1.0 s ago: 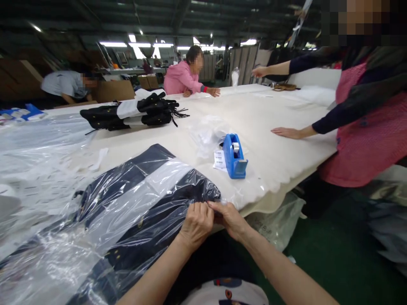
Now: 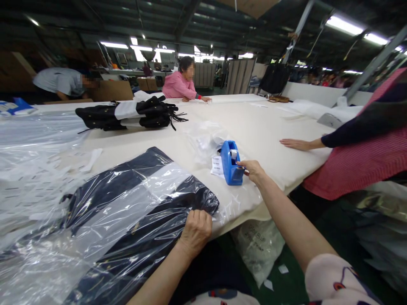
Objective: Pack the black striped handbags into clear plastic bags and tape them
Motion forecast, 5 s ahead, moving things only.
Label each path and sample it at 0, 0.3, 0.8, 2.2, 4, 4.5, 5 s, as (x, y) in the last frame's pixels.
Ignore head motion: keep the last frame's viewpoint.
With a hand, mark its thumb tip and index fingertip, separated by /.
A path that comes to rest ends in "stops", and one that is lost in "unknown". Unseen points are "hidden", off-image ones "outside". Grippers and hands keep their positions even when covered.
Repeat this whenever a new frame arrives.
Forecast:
black striped handbag in clear plastic wrap: (130, 214) (132, 215) (127, 219) (135, 220) (146, 215) (149, 202) (137, 201)
piece of clear tape: (237, 164) (246, 171) (242, 190) (213, 221) hidden hidden hidden
left hand: (205, 217)/(205, 220) (205, 218)/(206, 221) (206, 218)/(205, 218) (204, 217)/(203, 219) (128, 161)/(125, 163) (139, 164)/(138, 165) (109, 138)/(105, 135)
right hand: (235, 162)/(239, 162) (244, 170)/(246, 173) (244, 189)/(245, 193) (210, 224)/(212, 221) unknown

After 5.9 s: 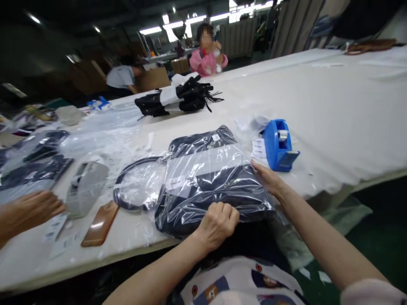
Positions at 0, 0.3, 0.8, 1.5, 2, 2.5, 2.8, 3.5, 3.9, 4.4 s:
black striped handbag in clear plastic wrap: (207, 176) (205, 181) (211, 182) (214, 182) (213, 181) (207, 176) (203, 174) (200, 173) (200, 175) (204, 176)
piece of clear tape: hidden hidden hidden hidden hidden hidden hidden (290, 148) (304, 157) (299, 179)
left hand: (233, 215)/(232, 216) (252, 231)/(247, 218) (252, 213)/(253, 217) (252, 210)/(261, 202) (255, 220)/(263, 209) (257, 204)/(256, 201) (254, 197)/(255, 196) stops
right hand: (252, 164)/(249, 168) (279, 217)/(276, 214) (259, 224)/(261, 214) (257, 209)/(260, 206) (261, 206)/(261, 208) (255, 194)/(258, 197) (268, 199)/(268, 197) (290, 146)/(295, 150) (302, 158)/(302, 161) (299, 177)/(300, 181)

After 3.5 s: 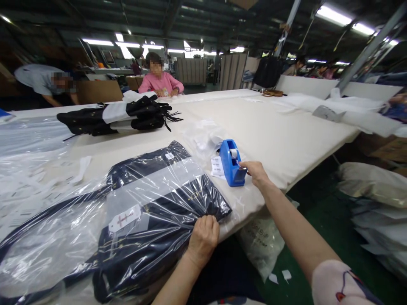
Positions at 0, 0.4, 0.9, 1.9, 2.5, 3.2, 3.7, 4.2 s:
black striped handbag in clear plastic wrap: (153, 206) (153, 209) (159, 208) (158, 208) (158, 208) (153, 206) (163, 205) (161, 206)
piece of clear tape: (240, 164) (250, 172) (250, 193) (217, 220) (218, 225) hidden hidden hidden
left hand: (214, 222)/(216, 219) (214, 222)/(216, 219) (215, 223)/(217, 220) (215, 224)/(215, 225) (214, 223)/(214, 213) (211, 221)/(213, 210) (213, 224)/(213, 226) (208, 221)/(212, 224)
right hand: (239, 163)/(243, 166) (248, 173)/(249, 176) (249, 191)/(251, 194) (216, 218)/(221, 227) (218, 226)/(220, 230) (220, 227)/(224, 226) (221, 229)/(224, 229) (219, 222)/(220, 215)

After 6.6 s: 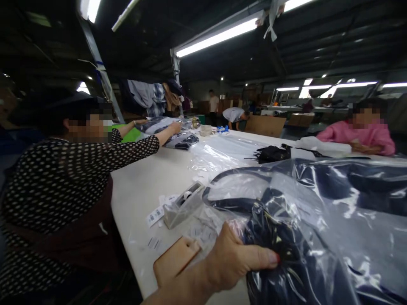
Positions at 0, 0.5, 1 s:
black striped handbag in clear plastic wrap: (331, 225) (210, 123) (199, 119)
left hand: (284, 258)/(285, 231) (172, 82)/(169, 84) (222, 149)/(220, 149)

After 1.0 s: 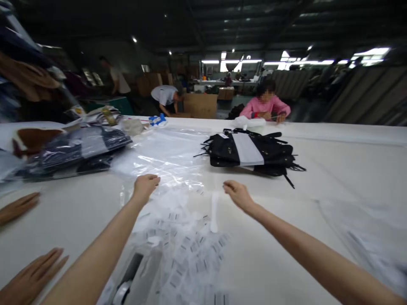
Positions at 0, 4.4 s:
black handbag with white band: (248, 149) (279, 188)
left hand: (161, 179)/(158, 179) (262, 205)/(262, 211)
right hand: (225, 189)/(223, 188) (329, 206)/(332, 206)

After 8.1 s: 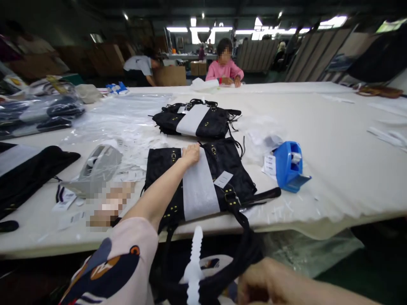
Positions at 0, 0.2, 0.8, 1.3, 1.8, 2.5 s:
left hand: (200, 157)/(200, 149) (202, 173)/(198, 166) (205, 180)/(199, 170) (204, 180)/(199, 170) (204, 180)/(199, 170) (212, 190)/(219, 183)

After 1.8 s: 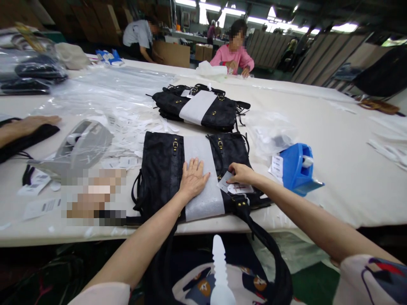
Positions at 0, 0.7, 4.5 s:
left hand: (208, 174)/(203, 163) (217, 185)/(224, 179) outside
right hand: (228, 182)/(228, 173) (233, 167)/(231, 162) (222, 160)/(217, 148)

